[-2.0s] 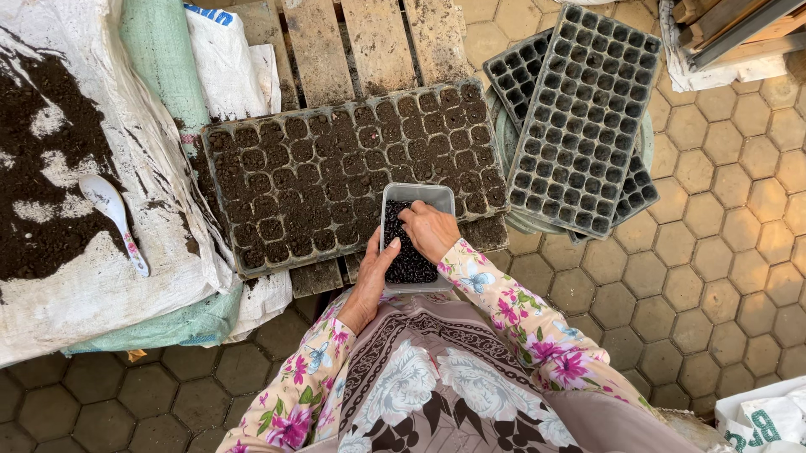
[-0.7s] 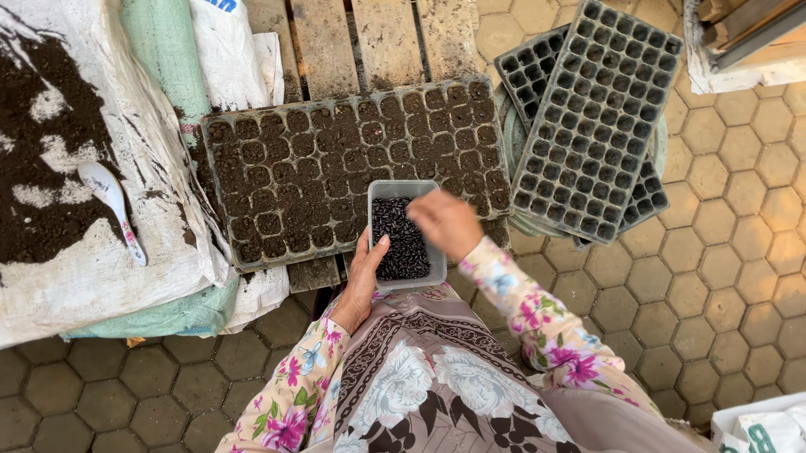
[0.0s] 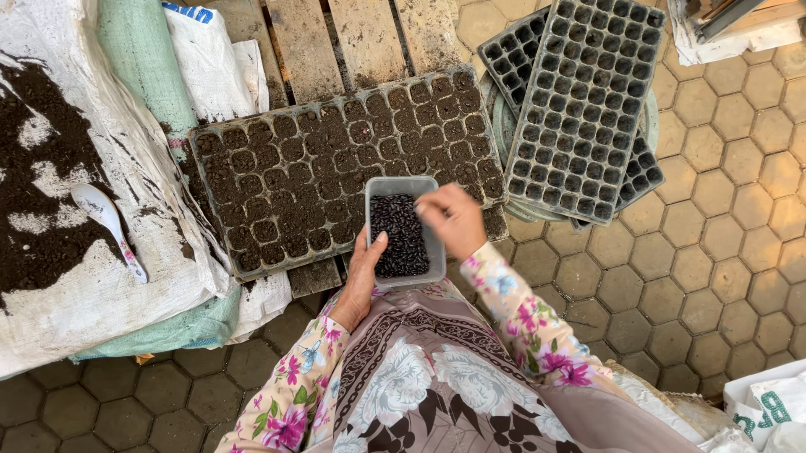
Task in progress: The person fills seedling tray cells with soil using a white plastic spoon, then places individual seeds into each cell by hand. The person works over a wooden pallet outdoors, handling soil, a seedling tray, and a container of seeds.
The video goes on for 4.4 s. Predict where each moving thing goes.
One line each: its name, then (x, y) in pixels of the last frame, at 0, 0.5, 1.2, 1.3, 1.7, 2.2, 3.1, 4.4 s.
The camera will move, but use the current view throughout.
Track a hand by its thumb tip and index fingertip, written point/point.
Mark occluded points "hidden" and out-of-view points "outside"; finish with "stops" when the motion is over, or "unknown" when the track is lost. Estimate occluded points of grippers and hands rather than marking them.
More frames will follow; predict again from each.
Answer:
clear plastic container of dark seeds: (404, 232) (388, 231) (422, 237) (423, 237) (396, 230) (397, 233) (426, 238) (400, 240)
left hand: (382, 236)/(375, 221) (365, 237)/(364, 223) (399, 240)/(389, 224) (400, 240)/(389, 224) (374, 236)/(372, 221) (377, 239)/(370, 223) (404, 240)/(396, 224) (376, 243)/(369, 227)
right hand: (422, 209)/(420, 206) (462, 159)/(464, 155) (407, 231)/(409, 227) (407, 229)/(410, 224) (476, 175)/(476, 169) (476, 176)/(476, 171) (424, 238)/(422, 231) (398, 235)/(399, 231)

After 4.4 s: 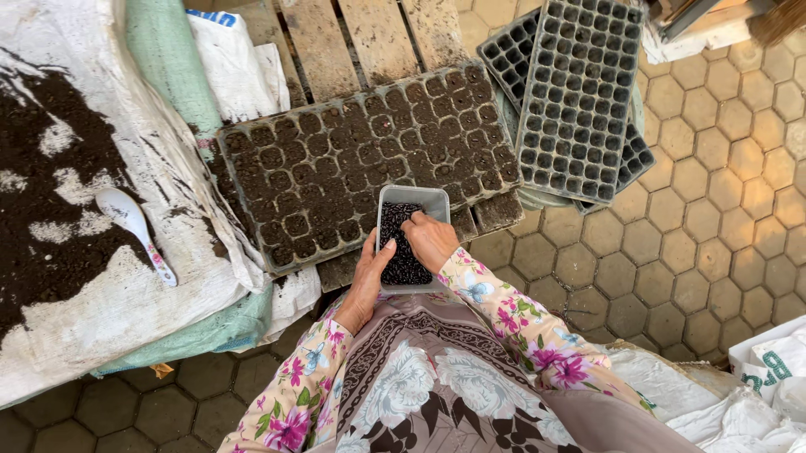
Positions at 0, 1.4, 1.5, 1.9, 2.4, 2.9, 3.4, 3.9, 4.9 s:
clear plastic container of dark seeds: (413, 238) (415, 201) (414, 201) (392, 200) (389, 202) (426, 212) (417, 215) (386, 220) (415, 217)
left hand: (391, 242)/(380, 228) (392, 210)/(378, 200) (392, 208)/(378, 197) (373, 209)/(360, 201) (371, 211)/(356, 203) (406, 219)/(389, 208) (395, 223)/(386, 211) (365, 230)/(361, 219) (395, 226)/(380, 214)
right hand: (409, 234)/(410, 230) (389, 195)/(390, 191) (394, 188)/(394, 183) (442, 101)/(443, 95) (444, 106)/(444, 102) (407, 202)/(405, 194) (402, 208)/(400, 202) (434, 114)/(438, 113) (406, 225)/(401, 217)

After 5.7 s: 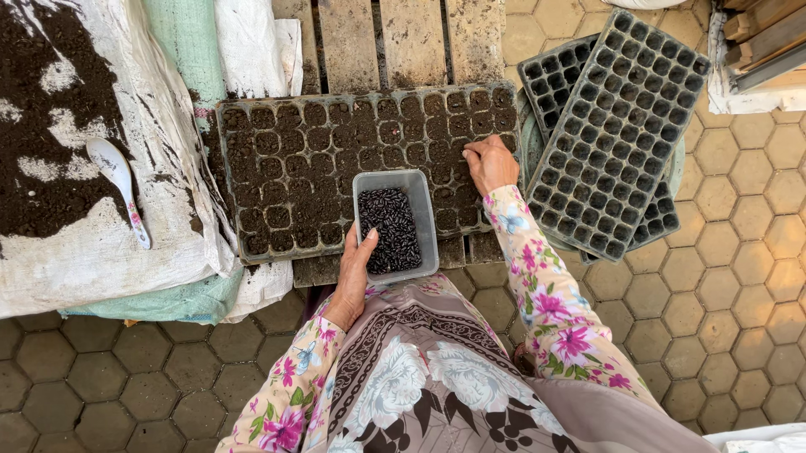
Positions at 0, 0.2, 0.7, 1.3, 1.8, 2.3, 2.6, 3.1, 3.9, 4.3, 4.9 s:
clear plastic container of dark seeds: (395, 226) (407, 227) (421, 230) (394, 221) (395, 224) (405, 224) (405, 227) (404, 229) (396, 228) (414, 242) (420, 244)
left hand: (373, 232)/(367, 215) (383, 231)/(372, 214) (398, 234)/(386, 216) (373, 226)/(365, 211) (372, 228)/(366, 212) (381, 229)/(373, 212) (382, 232)/(377, 213) (382, 230)/(378, 213) (376, 231)/(368, 212) (393, 242)/(386, 223) (400, 244)/(393, 225)
right hand: (468, 149)/(470, 147) (443, 191)/(444, 185) (402, 220)/(403, 214) (469, 171)/(471, 168) (469, 168)/(468, 166) (388, 238)/(390, 229) (386, 240)/(391, 235) (421, 230)/(422, 223) (479, 193)/(479, 190) (401, 262)/(398, 252) (408, 260)/(407, 254)

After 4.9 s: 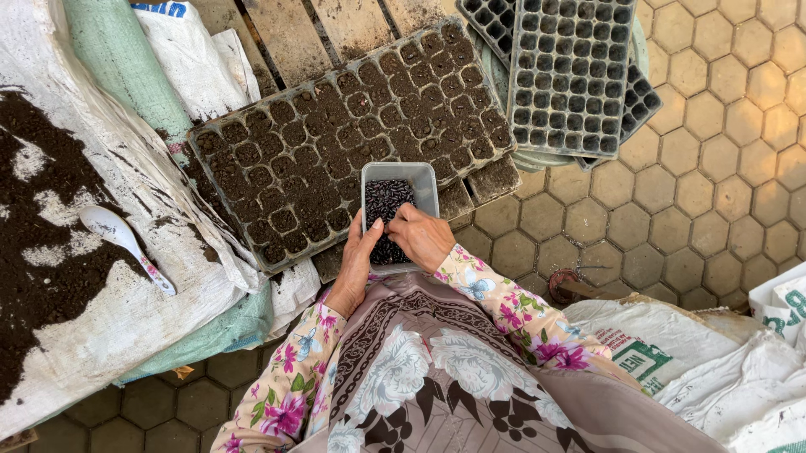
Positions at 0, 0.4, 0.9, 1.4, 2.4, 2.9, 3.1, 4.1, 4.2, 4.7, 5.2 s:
clear plastic container of dark seeds: (399, 216) (387, 208) (365, 214) (383, 215) (363, 187) (351, 188) (359, 187) (349, 201) (345, 203) (362, 201) (385, 196)
left hand: (377, 223)/(369, 207) (365, 215)/(358, 201) (342, 222)/(345, 210) (357, 222)/(347, 210) (342, 198)/(330, 190) (331, 203)/(322, 195) (338, 201)/(328, 191) (328, 215)/(319, 202) (324, 219)/(317, 206) (340, 214)/(330, 203) (359, 208)/(349, 196)
right hand: (392, 236)/(390, 231) (441, 178)/(441, 174) (454, 167)/(456, 164) (386, 222)/(378, 210) (381, 142)/(383, 142) (384, 70)/(387, 65) (385, 99)/(388, 99) (387, 90)/(391, 90) (383, 89)/(387, 87) (368, 186)/(370, 179) (372, 206)/(366, 200)

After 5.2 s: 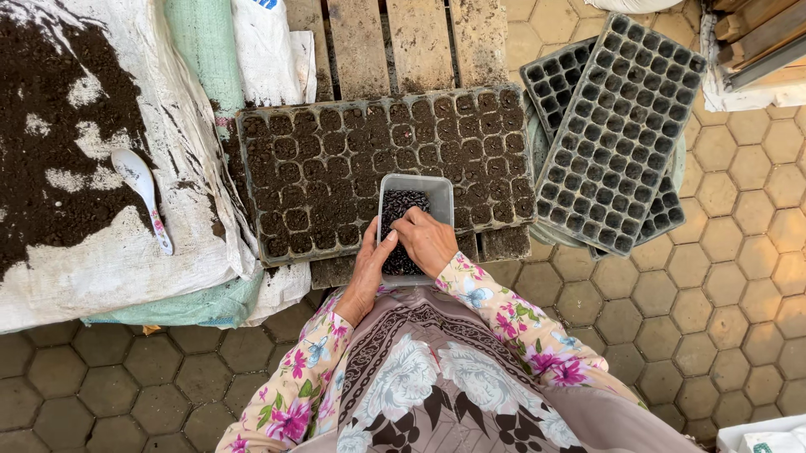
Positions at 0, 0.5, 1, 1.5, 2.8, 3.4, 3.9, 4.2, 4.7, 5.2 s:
clear plastic container of dark seeds: (416, 229) (388, 224) (382, 224) (415, 236) (389, 231) (416, 241) (401, 232) (402, 229) (408, 232) (408, 242)
left hand: (391, 234)/(381, 217) (365, 232)/(358, 215) (360, 232)/(352, 215) (391, 241)/(378, 222) (367, 237)/(358, 218) (392, 243)/(383, 225) (380, 236)/(373, 218) (380, 235)/(373, 217) (387, 237)/(381, 216) (386, 245)/(381, 224)
right hand: (400, 234)/(397, 227) (452, 168)/(449, 161) (446, 158)/(446, 153) (399, 238)/(394, 223) (456, 177)/(456, 175) (396, 256)/(403, 255) (473, 197)/(473, 195) (464, 196)/(469, 196) (401, 250)/(396, 234) (395, 260)/(398, 256)

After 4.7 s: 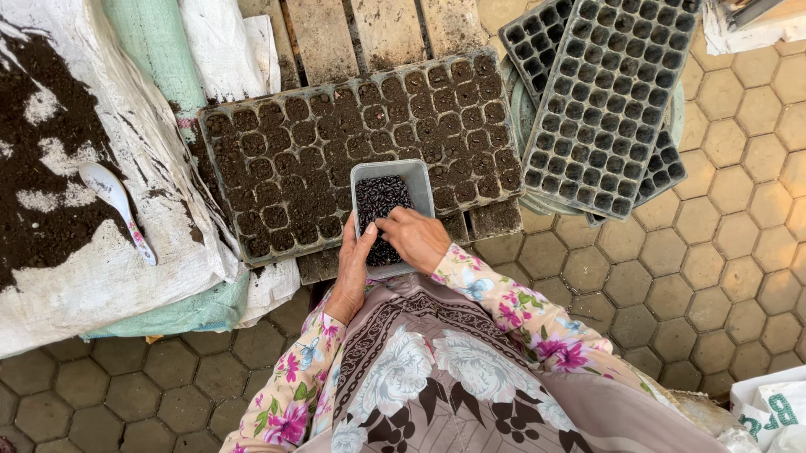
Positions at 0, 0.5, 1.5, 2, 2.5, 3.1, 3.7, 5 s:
clear plastic container of dark seeds: (393, 218) (395, 227) (384, 226) (384, 225) (378, 226) (366, 226) (347, 201) (383, 200)
left hand: (370, 224)/(364, 204) (371, 233)/(366, 212) (360, 233)/(355, 212) (360, 234)/(354, 215) (353, 234)/(347, 213) (336, 235)/(333, 212) (324, 214)/(322, 198) (357, 213)/(348, 198)
right hand: (389, 236)/(382, 221) (385, 247)/(387, 243) (469, 205)/(467, 196) (461, 192)/(465, 189) (428, 211)/(426, 205) (355, 225)/(358, 218) (422, 79)/(424, 75) (377, 208)/(372, 202)

